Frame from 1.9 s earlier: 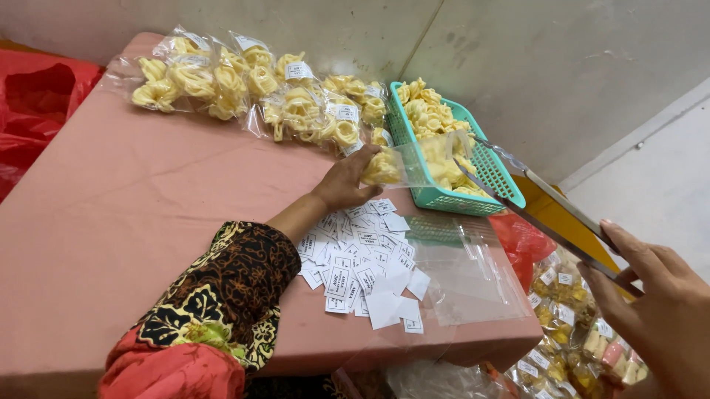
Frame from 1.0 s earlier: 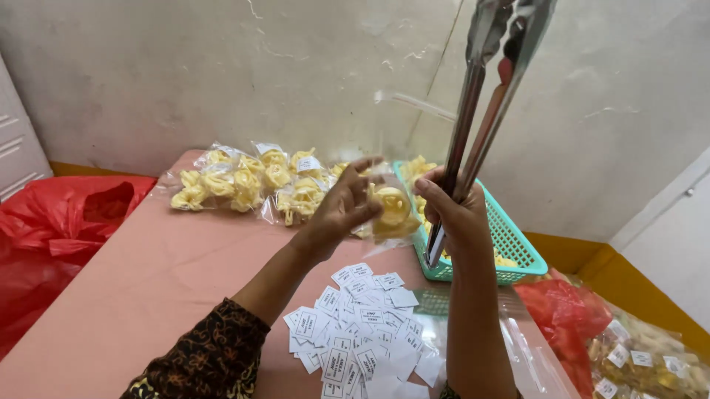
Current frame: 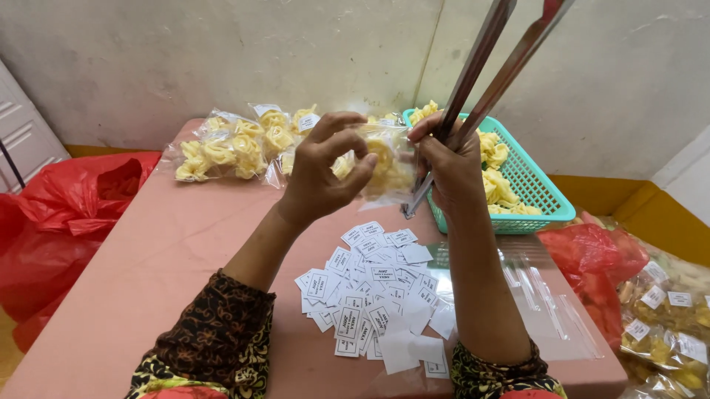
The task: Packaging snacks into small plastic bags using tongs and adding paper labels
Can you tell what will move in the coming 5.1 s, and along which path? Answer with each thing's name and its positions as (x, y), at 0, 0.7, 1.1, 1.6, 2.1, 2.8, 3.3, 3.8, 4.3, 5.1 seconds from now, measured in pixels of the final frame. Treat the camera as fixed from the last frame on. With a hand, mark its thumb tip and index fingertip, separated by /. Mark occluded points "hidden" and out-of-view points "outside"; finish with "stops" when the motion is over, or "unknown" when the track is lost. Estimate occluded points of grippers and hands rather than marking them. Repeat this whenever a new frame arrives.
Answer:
metal tongs: (483, 89) (465, 102) (535, 94) (644, 143) (674, 104) outside outside outside outside (593, 98)
clear bag filled with yellow snacks: (384, 164) (412, 174) (301, 120) (288, 110) (294, 117) hidden hidden hidden hidden (297, 120)
small clear plastic bag: hidden hidden hidden hidden hidden outside outside outside outside (466, 203)
left hand: (371, 155)/(363, 158) (408, 193)/(409, 158) (303, 124)/(302, 129) (288, 121)/(257, 109) (314, 125)/(292, 103) outside outside outside outside (486, 176)/(464, 207)
right hand: (417, 144)/(414, 139) (428, 146)/(425, 137) (499, 115)/(490, 111) (619, 121)/(605, 116) (595, 129)/(582, 118) outside outside outside outside (498, 167)/(496, 168)

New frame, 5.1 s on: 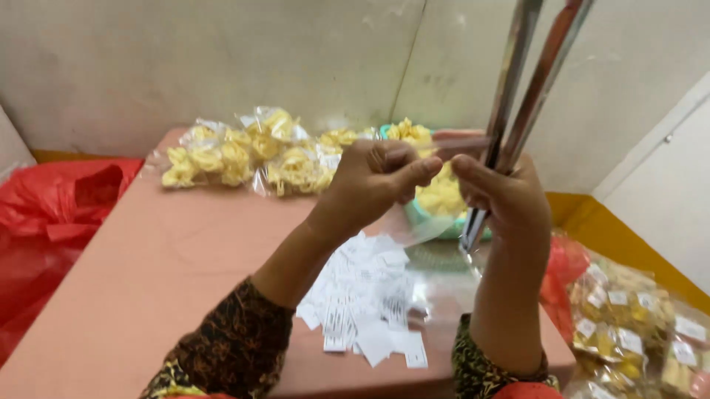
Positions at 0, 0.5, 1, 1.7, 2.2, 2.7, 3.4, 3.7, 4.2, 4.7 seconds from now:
metal tongs: (516, 105) (473, 85) (459, 89) (347, 129) (474, 95) (472, 98) (412, 98) (425, 105) (441, 98) (481, 104)
small clear plastic bag: (427, 188) (396, 160) (376, 172) (379, 164) (387, 184) (382, 186) (318, 192) (310, 202) (378, 130) (377, 139)
left hand: (440, 160)/(424, 186) (393, 128)/(396, 140) (374, 120)/(380, 125) (361, 108)/(370, 112) (386, 122)/(385, 120) (390, 124)/(387, 126) (374, 116)/(383, 124) (383, 135)/(392, 138) (369, 157)/(365, 108) (364, 129)/(336, 151)
right hand: (451, 158)/(450, 160) (414, 143)/(418, 143) (412, 129)/(432, 110) (386, 148)/(389, 140) (401, 153)/(402, 129) (399, 144)/(400, 146) (364, 179)/(362, 164) (369, 177)/(359, 172) (409, 135)/(404, 125) (432, 137)/(431, 141)

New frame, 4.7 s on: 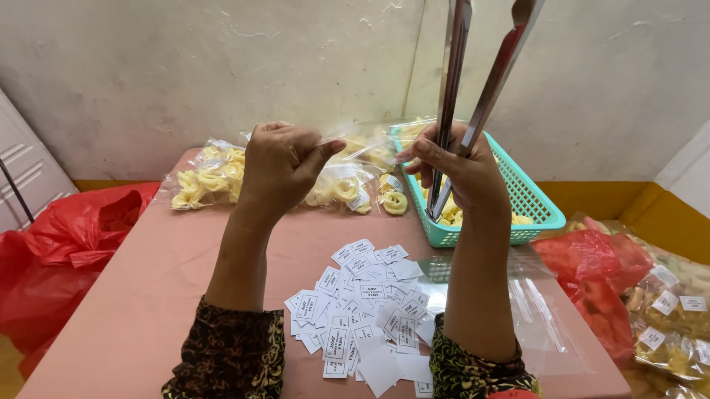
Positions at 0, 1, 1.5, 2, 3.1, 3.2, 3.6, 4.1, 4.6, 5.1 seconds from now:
metal tongs: (468, 100) (392, 120) (382, 122) (554, 117) (569, 199) (571, 201) (622, 220) (664, 230) (588, 188) (590, 191)
small clear plastic bag: (355, 150) (346, 185) (349, 190) (257, 148) (261, 158) (265, 162) (312, 191) (343, 208) (367, 195) (328, 191)
yellow curled snack: hidden hidden hidden hidden (451, 145) (451, 138) (461, 125) (471, 137) (399, 174) (352, 172)
left hand: (337, 141)/(308, 168) (328, 152)/(374, 150) (365, 226)/(381, 166) (277, 181)/(274, 112) (269, 191)/(272, 115) (271, 192)/(276, 116) (310, 240)/(353, 160) (332, 264)/(387, 190) (346, 242)/(382, 163) (326, 216)/(368, 157)
right hand: (414, 143)/(415, 147) (390, 182)/(402, 182) (405, 181)/(407, 155) (559, 83)/(542, 104) (535, 199)/(551, 181) (546, 200)/(555, 176) (656, 264)/(662, 204) outside outside/(640, 187) unknown

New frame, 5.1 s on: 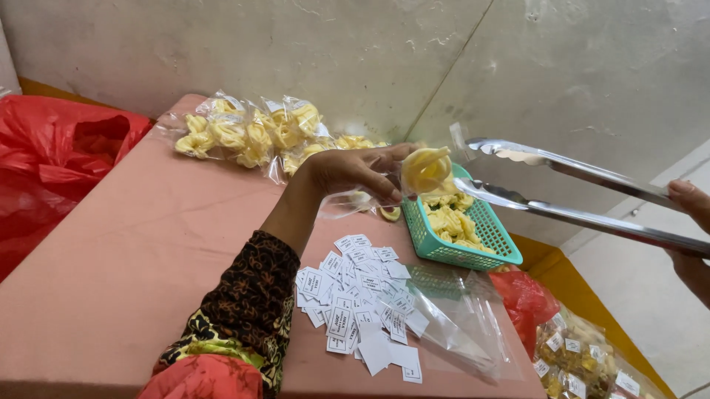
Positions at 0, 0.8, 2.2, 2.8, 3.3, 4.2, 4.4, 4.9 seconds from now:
metal tongs: (586, 235) (577, 239) (521, 242) (533, 242) (554, 244) (571, 231) (614, 200) (531, 120)
small clear plastic bag: (397, 180) (411, 182) (428, 215) (408, 202) (402, 204) (412, 186) (425, 181) (448, 184)
yellow curled snack: (426, 170) (430, 181) hidden (413, 197) (402, 204) (412, 186) (426, 179) (446, 199)
left hand: (398, 200)/(435, 161) (407, 214)/(437, 170) (455, 200)/(449, 210) (392, 211)/(429, 180) (410, 213)/(396, 209) (413, 196)/(426, 181) (427, 187)/(443, 164) (474, 175)/(472, 155)

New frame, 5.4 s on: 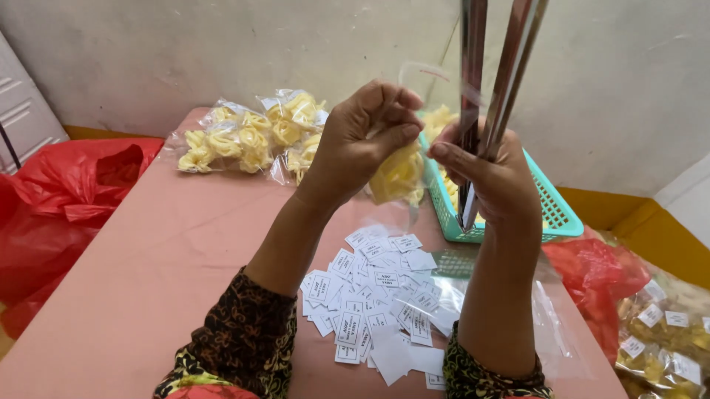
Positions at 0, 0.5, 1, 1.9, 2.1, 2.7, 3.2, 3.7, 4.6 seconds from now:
metal tongs: (488, 83) (503, 93) (524, 89) (552, 109) (565, 110) (560, 109) (609, 102) (590, 100) (471, 100)
small clear plastic bag: (408, 155) (415, 157) (433, 153) (435, 147) (445, 148) (439, 147) (420, 149) (434, 178) (419, 188)
yellow curled snack: (396, 173) (411, 187) (422, 175) (423, 167) (430, 166) (428, 161) (379, 168) (376, 195) (410, 226)
left hand: (421, 128)/(417, 98) (443, 147)/(440, 147) (449, 194)/(426, 132) (427, 171)/(433, 139) (429, 209)/(436, 138) (436, 199)/(439, 141) (374, 193)/(379, 156) (371, 220)/(376, 193) (435, 190)/(428, 126)
right hand: (434, 149)/(442, 145) (454, 143)/(458, 143) (454, 139)/(463, 139) (492, 121)/(497, 127) (503, 116)/(510, 123) (505, 115)/(514, 118) (556, 112)/(540, 110) (506, 153)/(517, 143) (439, 156)/(447, 154)

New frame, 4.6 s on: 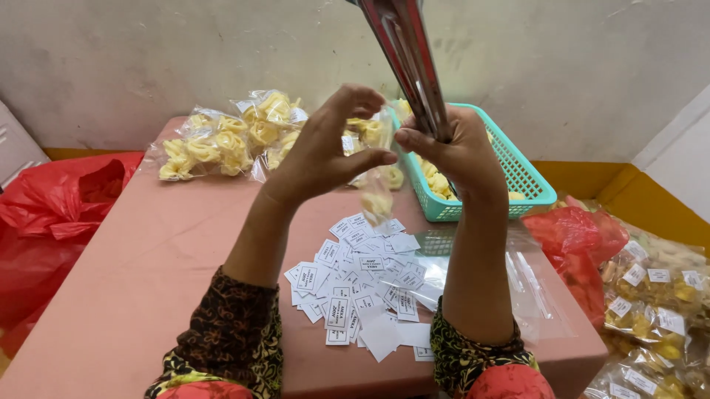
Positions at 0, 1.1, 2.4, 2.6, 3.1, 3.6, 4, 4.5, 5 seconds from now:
metal tongs: (419, 78) (456, 67) (488, 75) (478, 72) (450, 58) (414, 65) (401, 71) (387, 81) (359, 91)
small clear plastic bag: (380, 166) (394, 151) (375, 200) (372, 199) (366, 175) (341, 188) (352, 182) (376, 177) (354, 180)
yellow curled snack: (376, 203) (394, 184) (368, 243) (365, 244) (367, 215) (335, 233) (350, 223) (377, 208) (353, 213)
left hand: (394, 165)/(381, 106) (421, 171)/(397, 101) (377, 105)/(370, 108) (373, 101)/(368, 106) (353, 95)/(355, 104) (349, 96)/(353, 103) (367, 107)/(353, 101) (372, 103)/(362, 99) (349, 96)/(339, 102)
right hand: (397, 134)/(405, 131) (410, 101)/(406, 112) (398, 125)/(418, 125) (399, 126)/(412, 122) (374, 132)/(366, 92) (353, 122)/(362, 88) (352, 121)/(371, 94) (371, 115)/(399, 115) (368, 119)/(396, 110)

